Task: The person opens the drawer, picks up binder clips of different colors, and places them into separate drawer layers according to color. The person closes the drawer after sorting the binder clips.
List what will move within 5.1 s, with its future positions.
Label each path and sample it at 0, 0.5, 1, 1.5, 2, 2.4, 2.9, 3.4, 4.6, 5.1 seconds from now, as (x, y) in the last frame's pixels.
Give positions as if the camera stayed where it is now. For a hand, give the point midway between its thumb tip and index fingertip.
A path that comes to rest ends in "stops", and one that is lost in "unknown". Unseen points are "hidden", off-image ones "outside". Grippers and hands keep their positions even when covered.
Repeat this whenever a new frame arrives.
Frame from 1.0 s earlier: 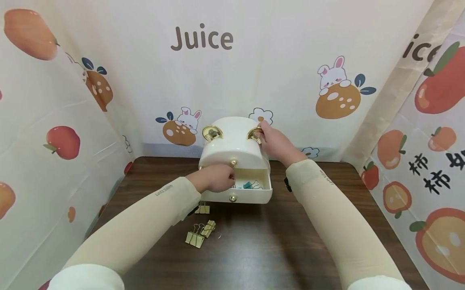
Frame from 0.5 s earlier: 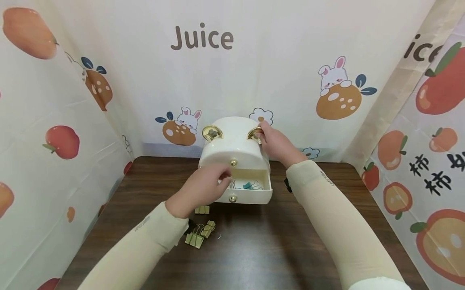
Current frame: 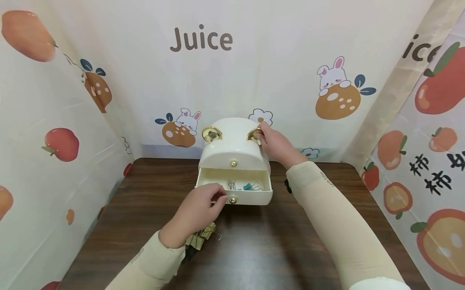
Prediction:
white rectangular drawer with gold knob: (234, 192) (234, 192) (233, 191) (234, 188) (234, 182) (234, 177) stops
left hand: (227, 201) (226, 206) (233, 208) (236, 203) (236, 193) (235, 186) (234, 185) (233, 190) (235, 195) (238, 196)

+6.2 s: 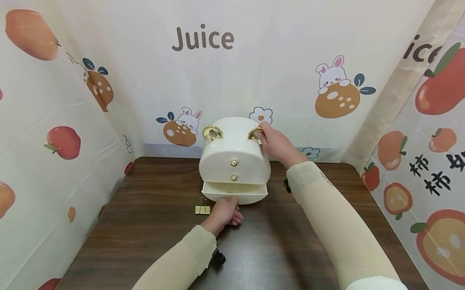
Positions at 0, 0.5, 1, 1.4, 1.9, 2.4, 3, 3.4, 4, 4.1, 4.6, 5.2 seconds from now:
yellow binder clip: (214, 232) (214, 232) (214, 232) (214, 232) (214, 232) (214, 232) (214, 232) (216, 233) (220, 232) (222, 232) (223, 219) (235, 194)
left hand: (238, 208) (239, 216) (237, 218) (236, 219) (228, 221) (217, 236) (215, 230) (213, 237) (214, 232) (217, 232) (221, 220) (232, 194)

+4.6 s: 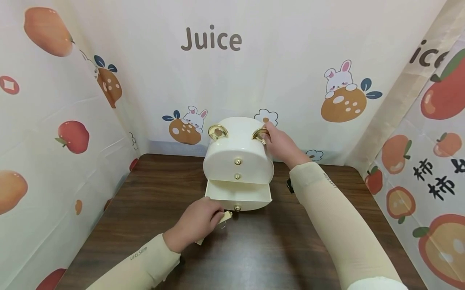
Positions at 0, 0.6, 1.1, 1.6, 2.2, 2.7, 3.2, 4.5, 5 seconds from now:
yellow binder clip: (225, 217) (238, 192) (257, 185) (260, 189) hidden hidden (247, 198) stops
left hand: (223, 218) (235, 193) (252, 186) (252, 190) (250, 198) (252, 201) (249, 190) (213, 222) (205, 237)

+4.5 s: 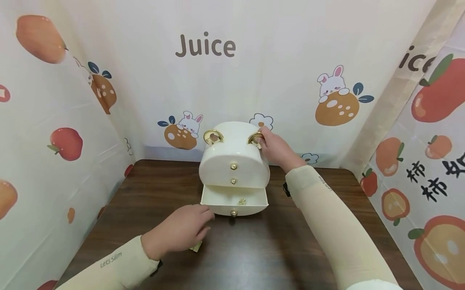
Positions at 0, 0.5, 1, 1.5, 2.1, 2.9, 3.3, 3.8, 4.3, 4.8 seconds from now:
yellow binder clip: (196, 246) (196, 246) (201, 238) (200, 240) (201, 241) (210, 223) (216, 209) (221, 190) (227, 197) (229, 200)
left hand: (209, 227) (201, 243) (202, 230) (198, 238) (199, 239) (206, 221) (213, 207) (219, 190) (226, 195) (227, 200)

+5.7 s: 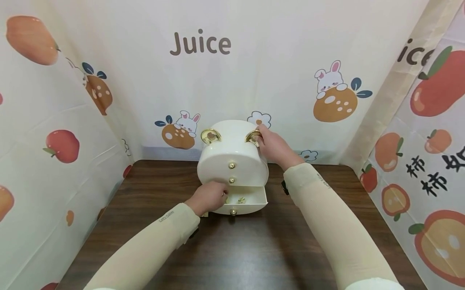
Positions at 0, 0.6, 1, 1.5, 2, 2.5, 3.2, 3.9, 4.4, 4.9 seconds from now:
left hand: (224, 198) (222, 193) (212, 188) (196, 181) (188, 183) (189, 191) (192, 204) (196, 212) (195, 215) (191, 214)

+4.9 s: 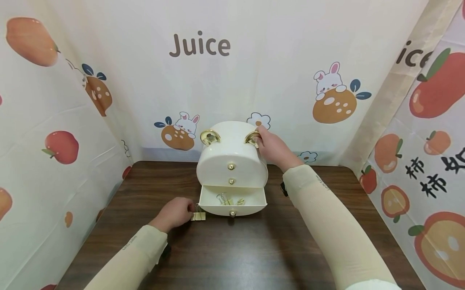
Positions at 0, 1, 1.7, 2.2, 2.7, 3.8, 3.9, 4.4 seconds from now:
yellow binder clip: (199, 216) (194, 212) (183, 195) (196, 178) (214, 176) (219, 200) (219, 201) hidden
left hand: (190, 215) (190, 210) (178, 194) (192, 178) (211, 177) (217, 201) stops

